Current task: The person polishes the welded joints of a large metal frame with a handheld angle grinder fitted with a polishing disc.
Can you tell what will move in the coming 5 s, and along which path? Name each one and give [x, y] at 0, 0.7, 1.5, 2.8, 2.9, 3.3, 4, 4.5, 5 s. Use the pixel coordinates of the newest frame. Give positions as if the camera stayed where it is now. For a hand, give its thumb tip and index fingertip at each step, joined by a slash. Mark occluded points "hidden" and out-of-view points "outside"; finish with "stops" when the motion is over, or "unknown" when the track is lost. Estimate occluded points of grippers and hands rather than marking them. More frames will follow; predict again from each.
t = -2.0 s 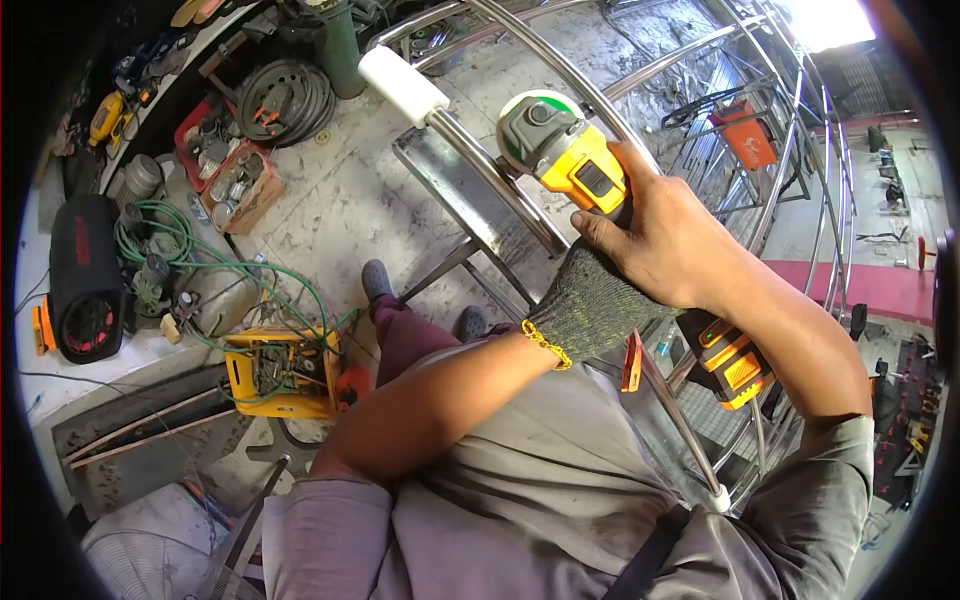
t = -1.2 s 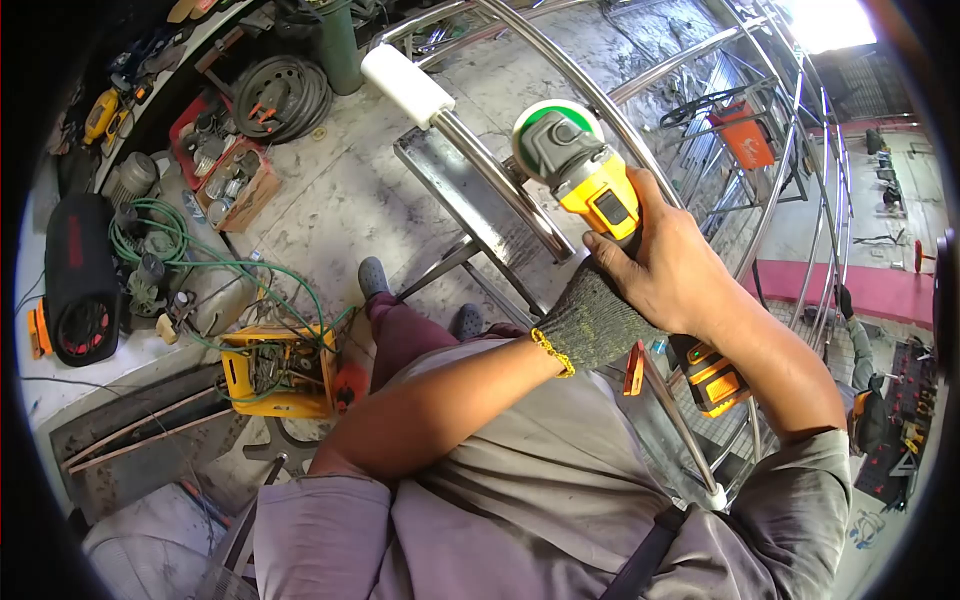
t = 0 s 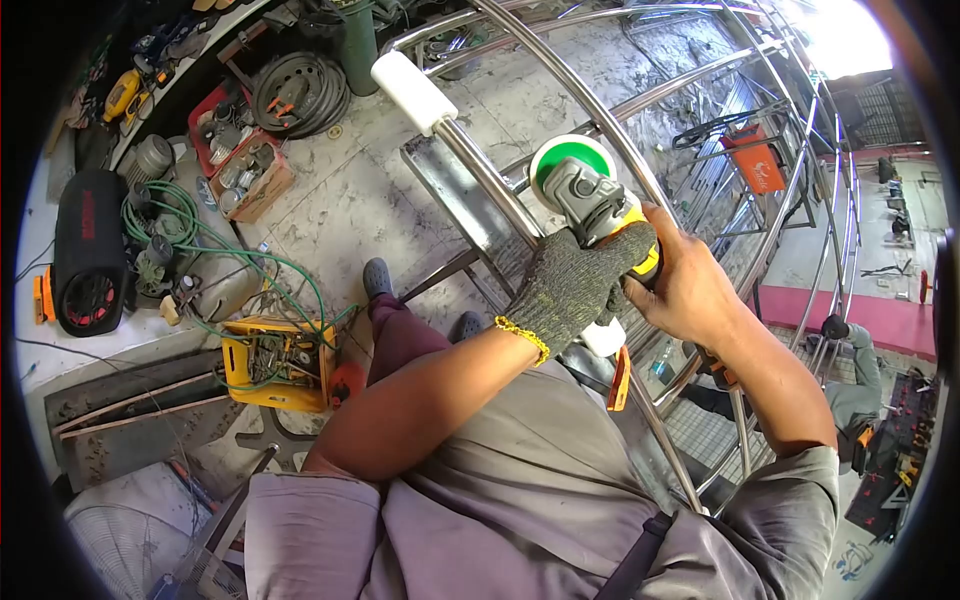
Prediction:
yellow cordless angle grinder with green polishing disc: [633, 249] [618, 219] [595, 212] [625, 242] [627, 242] [565, 179] [558, 230] [519, 231] [481, 228]
left hand: [647, 239]/[629, 262] [651, 232]/[636, 238] [616, 223]/[604, 254] [651, 260]/[638, 256] [656, 266]/[646, 266] [593, 178]/[601, 222] [579, 262]/[591, 249] [539, 262]/[553, 253] [495, 256]/[515, 265]
right hand: [631, 276]/[638, 208] [618, 259]/[610, 197] [576, 244]/[593, 199] [635, 292]/[626, 221] [637, 297]/[627, 219] [543, 222]/[565, 159] [528, 275]/[551, 183] [505, 284]/[520, 178] [491, 263]/[480, 163]

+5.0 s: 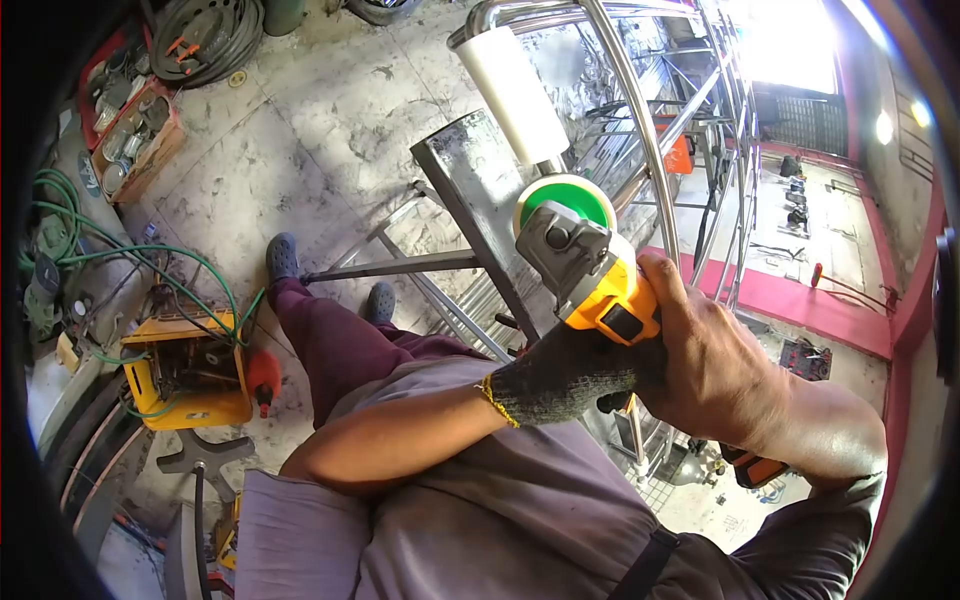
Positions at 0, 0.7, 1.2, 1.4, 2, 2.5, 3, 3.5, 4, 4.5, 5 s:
yellow cordless angle grinder with green polishing disc: [627, 321] [647, 383] [657, 358] [630, 325] [659, 378] [656, 314] [695, 300] [682, 300] [685, 517] [657, 576] [617, 580]
green polishing compound block: hidden hidden hidden hidden hidden hidden hidden hidden [623, 421] [690, 486] [641, 524]
left hand: [659, 362]/[650, 356] [663, 422]/[656, 424] [669, 384]/[656, 370] [648, 367]/[635, 336] [670, 408]/[658, 366] [669, 341]/[652, 319] [716, 311]/[684, 319] [683, 329]/[673, 326] [637, 442]/[621, 424] [700, 489]/[696, 465] [642, 530]/[642, 517]
right hand: [642, 360]/[649, 263] [653, 421]/[663, 339] [644, 405]/[665, 321] [622, 380]/[648, 294] [644, 418]/[682, 353] [651, 349]/[678, 294] [694, 312]/[681, 289] [692, 321]/[673, 285] [683, 508]/[682, 492] [665, 574]/[659, 551] [618, 582]/[619, 566]

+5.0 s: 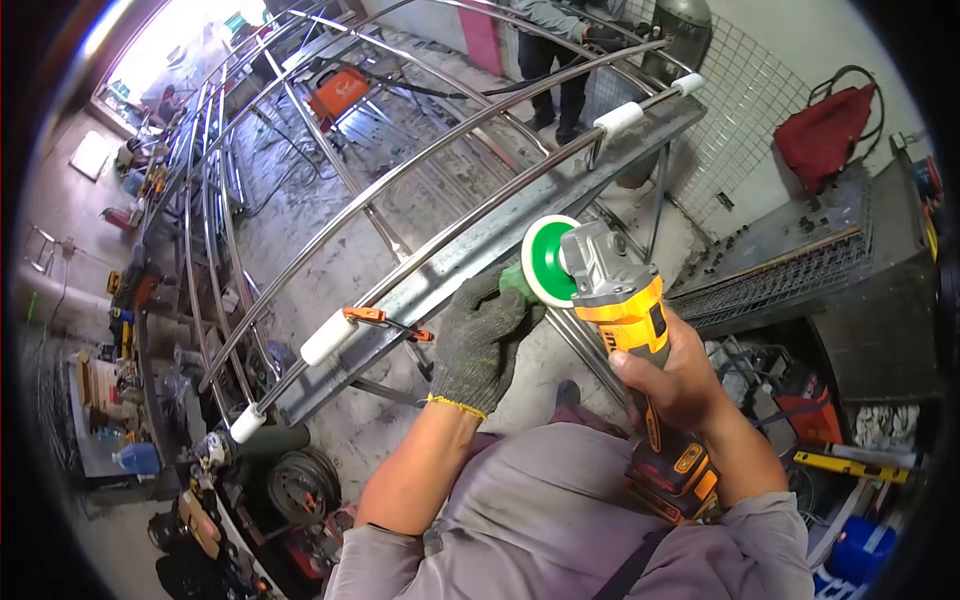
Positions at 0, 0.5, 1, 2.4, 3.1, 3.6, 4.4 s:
yellow cordless angle grinder with green polishing disc: [639, 342] [648, 261] [442, 177] [411, 208] [429, 197] [421, 187] [409, 166]
green polishing compound block: [518, 282] [526, 249] [483, 239] hidden hidden hidden [451, 198]
left hand: [516, 292]/[518, 269] [525, 260]/[509, 244] [507, 222]/[489, 187] [423, 197]/[409, 179] [428, 200]/[422, 181] [471, 164]/[443, 164] [405, 191]/[426, 184]
right hand: [615, 360]/[613, 324] [628, 279]/[625, 246] [443, 201]/[429, 155] [419, 220]/[395, 209] [435, 210]/[405, 195] [432, 196]/[394, 185] [413, 155]/[390, 167]

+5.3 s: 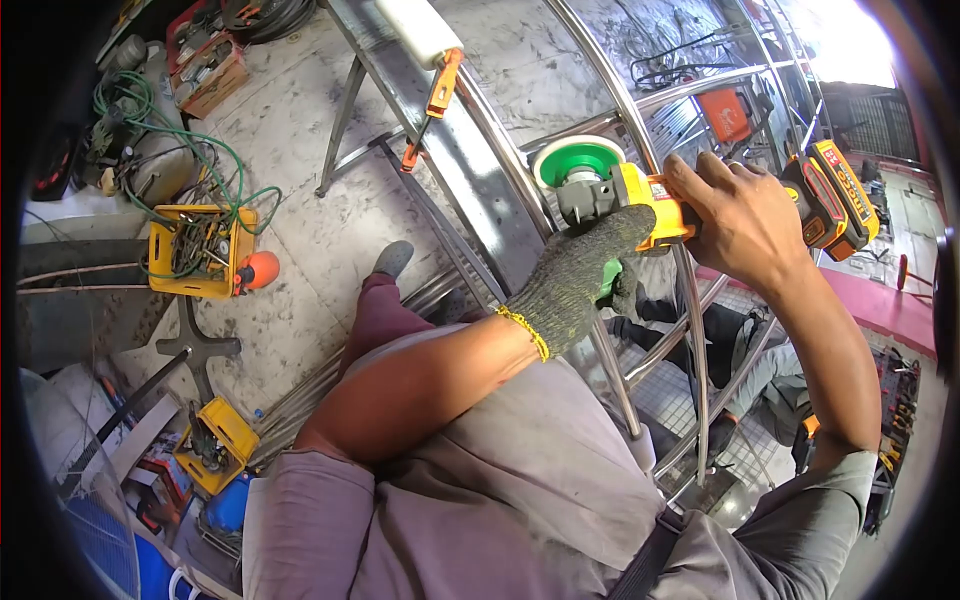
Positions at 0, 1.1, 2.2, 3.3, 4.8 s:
yellow cordless angle grinder with green polishing disc: [675, 207] [629, 237] [639, 250] [626, 216] [629, 230]
left hand: [636, 211]/[647, 228] [655, 241]/[655, 258] [641, 270]/[653, 258] [631, 238]/[641, 233] [652, 244]/[645, 258]
right hand: [689, 214]/[674, 166] [624, 277]/[637, 191] [623, 280]/[647, 204] [626, 253]/[633, 189] [621, 284]/[622, 225]

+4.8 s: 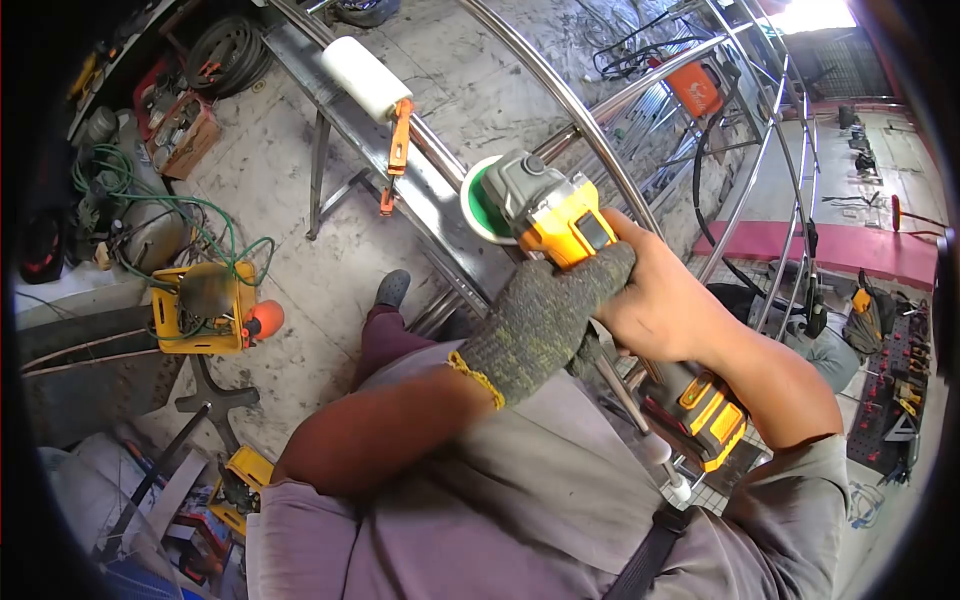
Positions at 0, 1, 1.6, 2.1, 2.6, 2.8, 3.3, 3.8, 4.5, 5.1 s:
yellow cordless angle grinder with green polishing disc: [594, 252] [734, 303] [788, 352] [737, 428] [652, 454] [684, 373] [711, 270] [618, 248] [228, 25] outside
green polishing compound block: hidden [557, 408] hidden hidden [161, 280] [158, 253] [157, 181] [168, 106] hidden hidden
left hand: [617, 263]/[616, 274] [602, 359]/[601, 369] [498, 380]/[512, 364] [206, 347]/[258, 342] [176, 218]/[213, 240] [231, 155]/[269, 174] unknown
right hand: [591, 308]/[588, 247] [766, 295]/[712, 274] [786, 381]/[775, 313] [694, 460]/[723, 372] [601, 452]/[654, 398] [638, 364]/[679, 325] [682, 243]/[709, 229] [559, 206]/[609, 224] [177, 64]/[257, 22] outside

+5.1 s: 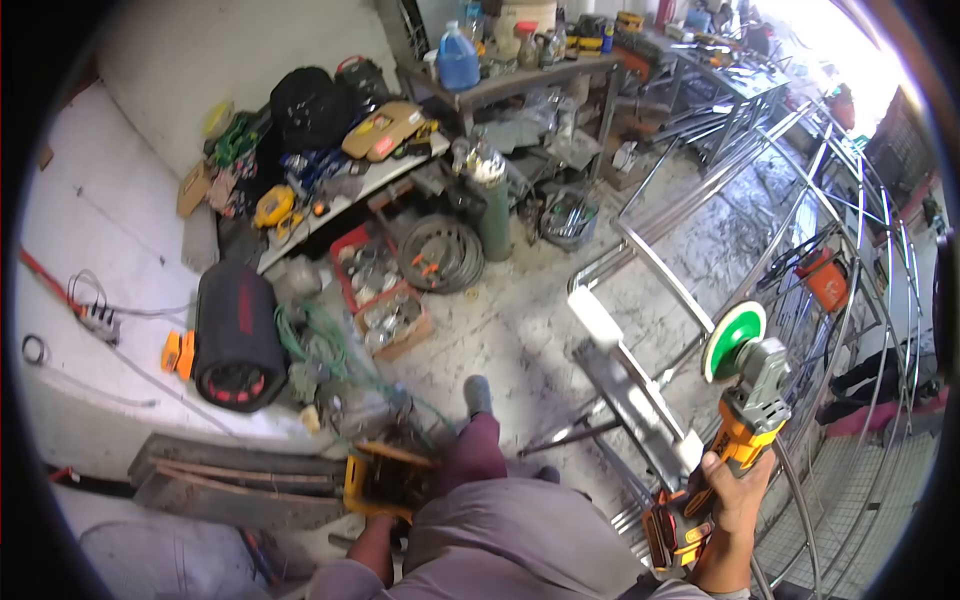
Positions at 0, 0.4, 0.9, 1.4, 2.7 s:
yellow cordless angle grinder with green polishing disc: [735, 450] [594, 238] [498, 102] [641, 105] [776, 77]
left hand: [399, 525]/[393, 521] [384, 370]/[380, 368] [391, 261]/[396, 262] [504, 168]/[492, 176] [690, 98]/[680, 101]
right hand: [707, 455]/[725, 428] [551, 242]/[582, 223] [469, 105]/[506, 95] [617, 103]/[638, 105] [764, 74]/[775, 79]

